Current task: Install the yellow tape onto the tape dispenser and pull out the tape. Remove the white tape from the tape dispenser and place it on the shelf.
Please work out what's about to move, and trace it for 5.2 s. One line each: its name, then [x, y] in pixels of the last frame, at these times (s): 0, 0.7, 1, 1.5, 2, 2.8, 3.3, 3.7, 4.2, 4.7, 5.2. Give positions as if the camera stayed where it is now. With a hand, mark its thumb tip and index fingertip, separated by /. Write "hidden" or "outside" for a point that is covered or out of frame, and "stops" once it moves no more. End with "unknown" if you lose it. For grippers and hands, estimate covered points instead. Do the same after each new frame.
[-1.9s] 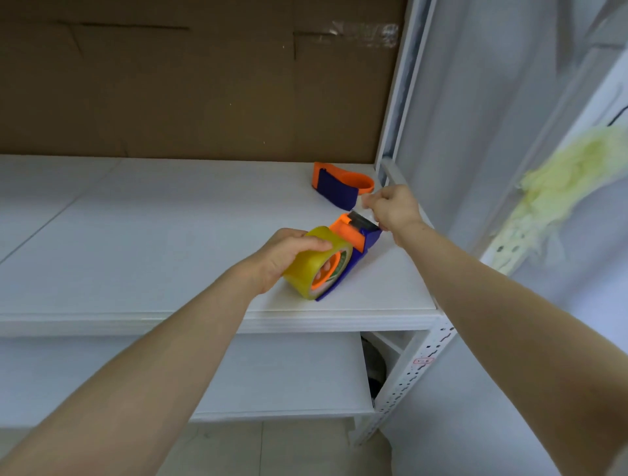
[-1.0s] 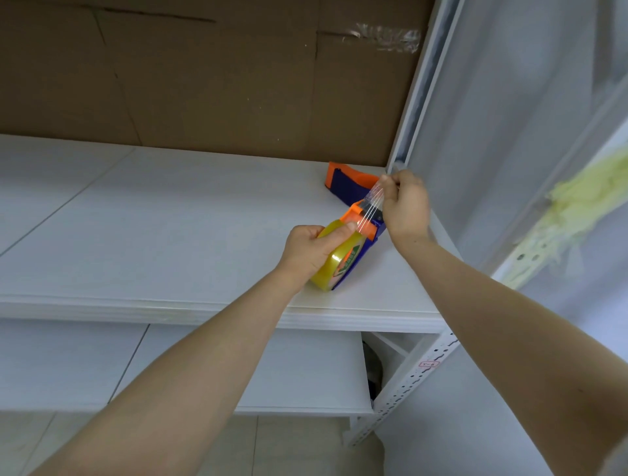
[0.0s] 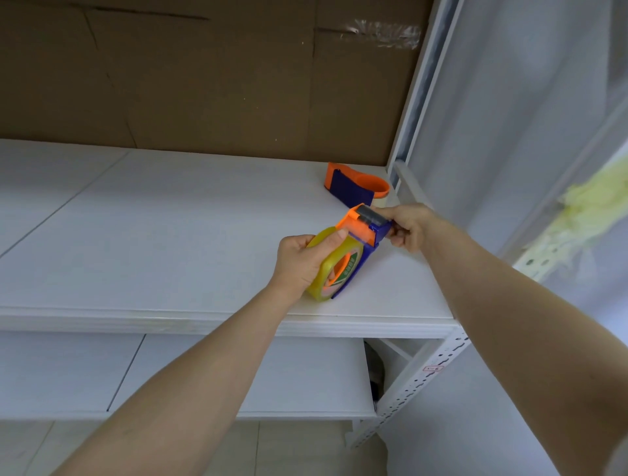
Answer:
blue and orange tape dispenser: [361, 233] [363, 232] [363, 234] [366, 236] [367, 236] [372, 222] [365, 235] stops
translucent yellow tape roll: [334, 264] [338, 267] [338, 269] [342, 270] [344, 271] [380, 261] [366, 271] stops
blue and orange tape dispenser: [354, 184] [354, 184] [354, 184] [354, 184] [354, 184] [354, 184] [354, 184] [346, 185] [262, 207] [273, 233] [286, 249]
white tape roll: hidden hidden hidden hidden hidden hidden hidden hidden [270, 222] [278, 252] [270, 223]
left hand: [343, 228]/[341, 247] [339, 232]/[338, 248] [338, 230]/[336, 249] [343, 226]/[340, 245] [340, 224]/[338, 244] [328, 234]/[336, 246] [307, 221]/[308, 226] [285, 210]/[290, 214] [256, 217]/[259, 212] [256, 244]/[261, 242] [256, 220]/[258, 226]
right hand: [366, 209]/[378, 218] [366, 194]/[369, 198] [364, 202]/[368, 205] [367, 205]/[371, 208] [373, 205]/[371, 216] [388, 248]/[391, 238] [367, 209]/[381, 201] [359, 203]/[360, 194] [293, 212]/[292, 209] [294, 221]/[302, 239] [298, 203]/[302, 233]

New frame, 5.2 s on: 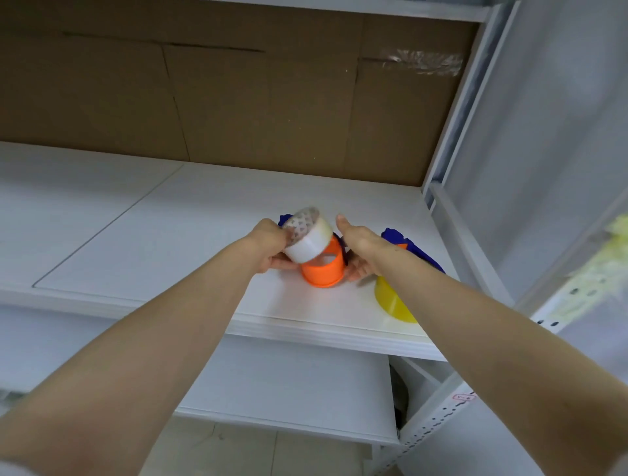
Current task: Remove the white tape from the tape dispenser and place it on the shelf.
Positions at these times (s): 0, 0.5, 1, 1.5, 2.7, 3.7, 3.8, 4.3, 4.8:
blue and orange tape dispenser: [322, 261] [323, 255] [343, 241] [356, 229] stops
white tape roll: [307, 236] [289, 220] [263, 217] [178, 225] outside outside outside outside outside
left hand: [295, 232]/[296, 238] [281, 232]/[280, 229] [253, 239]/[255, 229] [147, 251]/[144, 245] outside outside outside outside outside
right hand: [336, 218]/[337, 247] [331, 252]/[338, 249] [319, 201]/[327, 215] [182, 225]/[181, 223] outside outside outside outside outside

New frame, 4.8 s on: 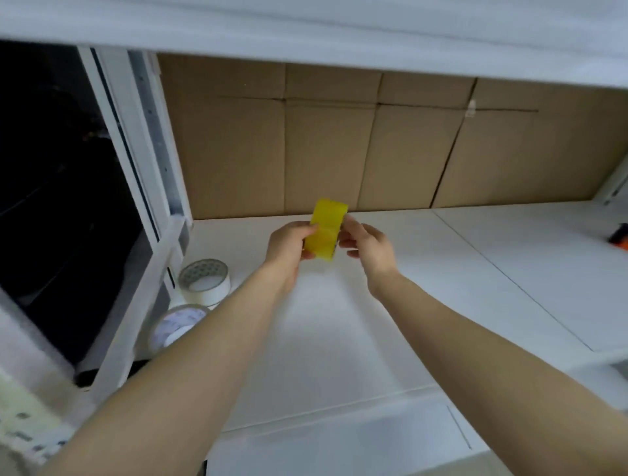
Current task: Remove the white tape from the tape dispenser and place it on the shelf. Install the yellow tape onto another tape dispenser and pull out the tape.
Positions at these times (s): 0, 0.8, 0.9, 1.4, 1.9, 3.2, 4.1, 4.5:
blue and orange tape dispenser: [620, 238] [620, 238] [620, 238] [620, 238] [627, 246] [620, 260] [621, 240] outside
bright yellow tape roll: [326, 229] outside outside outside outside outside outside outside
left hand: [314, 226]/[317, 224] outside outside outside outside outside outside outside
right hand: [345, 220]/[337, 231] outside outside outside outside outside outside outside

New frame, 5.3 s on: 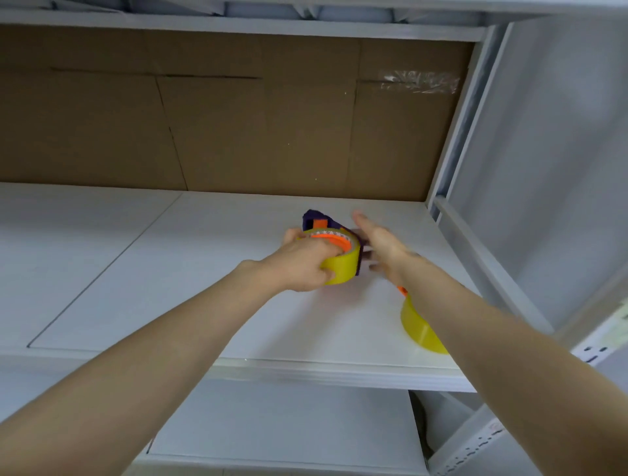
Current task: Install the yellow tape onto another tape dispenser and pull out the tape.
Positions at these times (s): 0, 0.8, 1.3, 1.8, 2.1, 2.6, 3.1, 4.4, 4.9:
blue and orange tape dispenser: [327, 234] [331, 234] [327, 251] [327, 244] [328, 243] [328, 241] stops
bright yellow tape roll: [332, 255] [335, 255] [328, 271] stops
left hand: [331, 267]/[347, 242] [341, 253]/[343, 240] [328, 260]/[338, 255] [324, 261]/[333, 266] [323, 257]/[333, 261] [329, 266]/[344, 259] [328, 254]/[338, 259] [325, 250]/[336, 262] [331, 265]/[338, 265]
right hand: [348, 212]/[342, 233] [340, 264]/[335, 269] [339, 267]/[341, 252] [343, 245]/[330, 260] [335, 264]/[327, 253] [338, 256]/[326, 255] [333, 274]/[327, 254] stops

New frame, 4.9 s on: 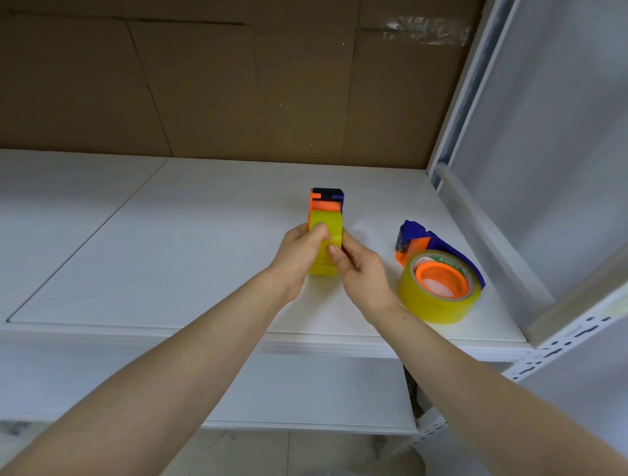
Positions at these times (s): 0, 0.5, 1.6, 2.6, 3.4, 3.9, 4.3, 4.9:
blue and orange tape dispenser: [327, 206] [327, 207] [324, 207] [324, 206] [312, 214] [307, 237] [291, 229] [312, 205]
bright yellow tape roll: [326, 241] [326, 243] [325, 242] [331, 241] [337, 239] [364, 223] [381, 239] [339, 230]
left hand: [327, 234]/[334, 234] [330, 240]/[335, 236] [332, 224]/[335, 231] [341, 237]/[342, 227] [349, 242]/[343, 224] [321, 219]/[321, 216] [311, 192]/[315, 206] [352, 236]/[339, 207]
right hand: [328, 246]/[322, 226] [330, 247]/[322, 230] [330, 248]/[329, 226] [342, 201]/[340, 202] [353, 207]/[348, 211] [375, 186]/[371, 191] [381, 188]/[376, 196] [399, 170]/[387, 177]

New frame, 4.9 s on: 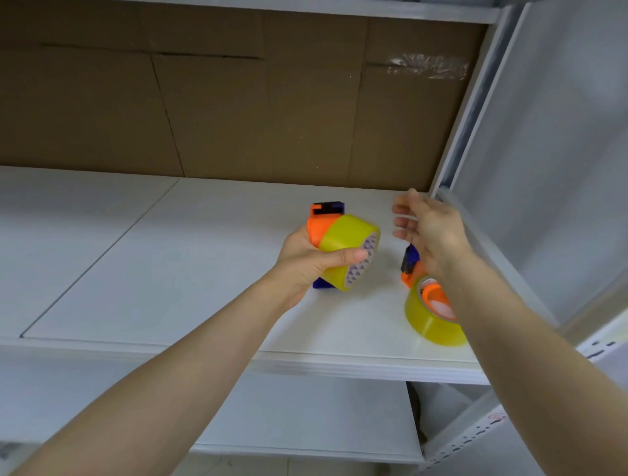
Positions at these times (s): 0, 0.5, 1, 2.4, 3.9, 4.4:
blue and orange tape dispenser: [323, 228] [312, 211] [327, 208] [360, 242] [350, 262] [351, 267]
bright yellow tape roll: [349, 252] [358, 237] [359, 242] [336, 264] [322, 282] [323, 281]
left hand: [361, 258]/[349, 230] [376, 271]/[347, 221] [380, 271]/[357, 222] [352, 252]/[351, 265] [323, 248]/[324, 269] [326, 241]/[328, 265]
right hand: [405, 195]/[394, 201] [374, 245]/[361, 236] [377, 244]/[361, 235] [370, 204]/[366, 210] [360, 245]/[363, 253] [352, 237]/[357, 241]

